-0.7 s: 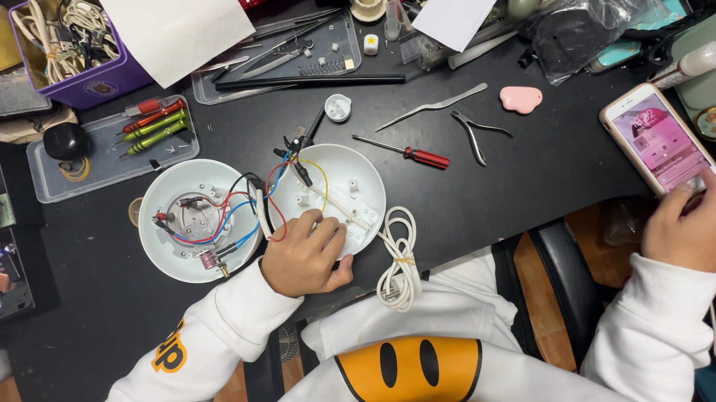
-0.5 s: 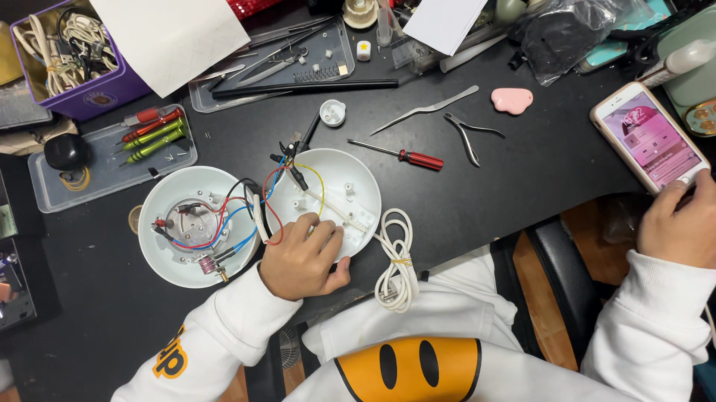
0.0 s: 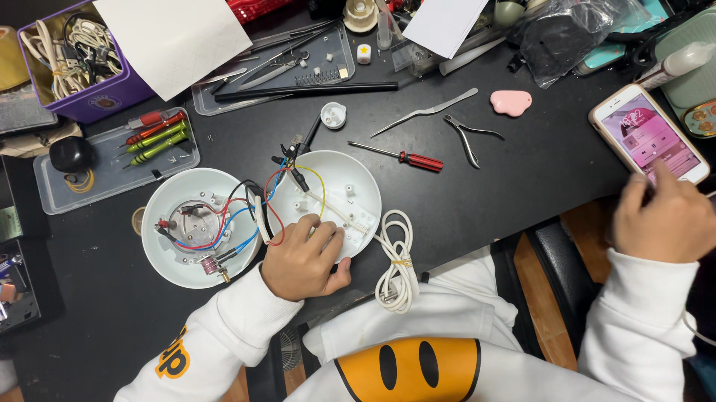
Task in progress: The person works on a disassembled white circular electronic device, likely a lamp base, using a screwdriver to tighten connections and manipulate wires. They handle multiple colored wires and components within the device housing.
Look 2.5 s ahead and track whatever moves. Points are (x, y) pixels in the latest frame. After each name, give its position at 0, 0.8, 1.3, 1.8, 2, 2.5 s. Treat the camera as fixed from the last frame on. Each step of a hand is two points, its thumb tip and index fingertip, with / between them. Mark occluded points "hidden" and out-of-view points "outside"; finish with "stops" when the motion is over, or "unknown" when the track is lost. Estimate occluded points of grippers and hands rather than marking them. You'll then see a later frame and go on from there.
left hand: (346, 257)/(338, 236) (346, 256)/(337, 237) (348, 256)/(338, 235) (354, 259)/(348, 235) (323, 298)/(328, 264) (201, 268)/(146, 225)
right hand: (641, 176)/(658, 157) (670, 187)/(695, 183) (588, 174)/(615, 155) (512, 193)/(512, 172) (459, 208)/(455, 193) (380, 266)/(368, 205)

